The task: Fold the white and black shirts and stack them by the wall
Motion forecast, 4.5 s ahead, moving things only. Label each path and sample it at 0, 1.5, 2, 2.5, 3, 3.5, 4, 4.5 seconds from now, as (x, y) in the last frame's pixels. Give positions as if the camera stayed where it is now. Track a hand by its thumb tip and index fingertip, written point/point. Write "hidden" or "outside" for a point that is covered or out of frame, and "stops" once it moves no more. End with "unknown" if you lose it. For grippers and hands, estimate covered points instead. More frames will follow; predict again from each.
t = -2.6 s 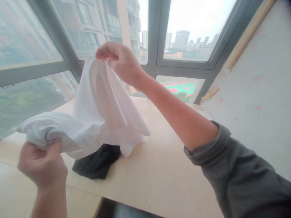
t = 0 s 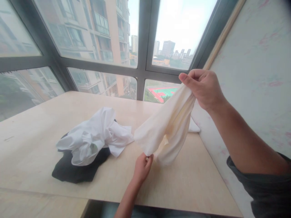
cream shirt: (167, 126) (102, 105) (96, 141) stops
white shirt with dark graphic print: (194, 126) (194, 126) (194, 126) (194, 126) (192, 105) (199, 100) (206, 111) (197, 120)
right hand: (179, 75)/(190, 87) (116, 11)/(110, 14) (156, 119)/(151, 118) (180, 124)/(180, 121) (184, 122)/(183, 124) (185, 125)/(184, 124) (193, 106)/(199, 112) (215, 78)/(210, 90)

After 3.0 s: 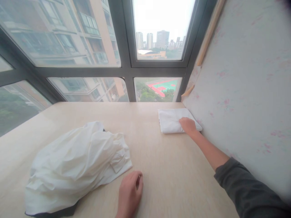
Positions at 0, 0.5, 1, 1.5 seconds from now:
white shirt with dark graphic print: (176, 121) (177, 121) (185, 148) hidden
right hand: (182, 123)/(182, 124) (184, 127)/(182, 125) (187, 108)/(196, 115) (209, 71)/(204, 90)

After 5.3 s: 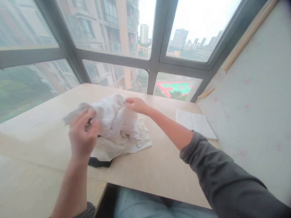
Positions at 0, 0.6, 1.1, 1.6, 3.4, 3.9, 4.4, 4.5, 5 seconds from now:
white shirt with dark graphic print: (107, 116) (109, 122) (109, 122) (109, 122) (109, 122) (109, 122) hidden hidden hidden
white T-shirt with small chest logo: (196, 123) (196, 123) (195, 119) (196, 117) (180, 136) (150, 118) (105, 128) (108, 129) (105, 130)
left hand: (107, 124)/(106, 116) (136, 144)/(138, 139) (156, 137)/(158, 136) (155, 137)/(157, 137) (155, 138)/(156, 133) unknown
right hand: (127, 106)/(127, 103) (195, 126)/(192, 121) (194, 122)/(193, 123) (205, 115)/(205, 114) (218, 78)/(215, 78) (197, 4)/(198, 6) (127, 116)/(125, 114) (136, 122)/(134, 120) (178, 145)/(179, 154)

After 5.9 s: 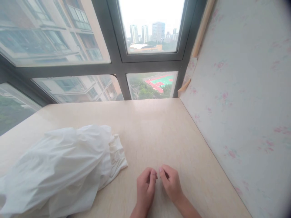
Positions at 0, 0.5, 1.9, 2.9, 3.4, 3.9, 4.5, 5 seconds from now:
white T-shirt with small chest logo: (61, 170) (61, 170) (61, 170) (61, 170) (61, 170) (61, 170) (61, 170) (66, 167)
left hand: (155, 171)/(157, 180) (156, 171)/(158, 176) (156, 173)/(159, 177) (156, 173)/(159, 177) (156, 173)/(159, 176) (157, 173)/(160, 176) (70, 175)/(42, 164) (34, 179)/(28, 168)

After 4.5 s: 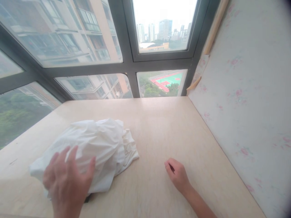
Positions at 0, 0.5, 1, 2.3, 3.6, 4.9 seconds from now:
white T-shirt with small chest logo: (89, 151) (89, 152) (147, 159) (168, 163) (165, 166) (167, 167)
left hand: (94, 157)/(75, 145) (69, 157)/(64, 148) (184, 182)/(191, 167) (142, 178)/(144, 173) (136, 156)/(140, 154) (137, 168)/(135, 173)
right hand: (167, 163)/(170, 171) (167, 162)/(169, 171) (185, 157)/(182, 150) (216, 160)/(214, 156) (198, 165)/(193, 159) (206, 155)/(204, 155)

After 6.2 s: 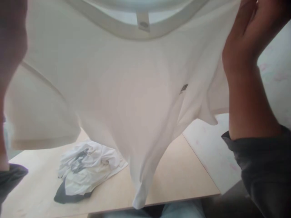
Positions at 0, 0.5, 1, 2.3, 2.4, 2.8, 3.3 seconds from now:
white T-shirt with small chest logo: (132, 91) (143, 132) (151, 153) (149, 155) stops
right hand: outside/(240, 0) (181, 53)/(185, 52) unknown

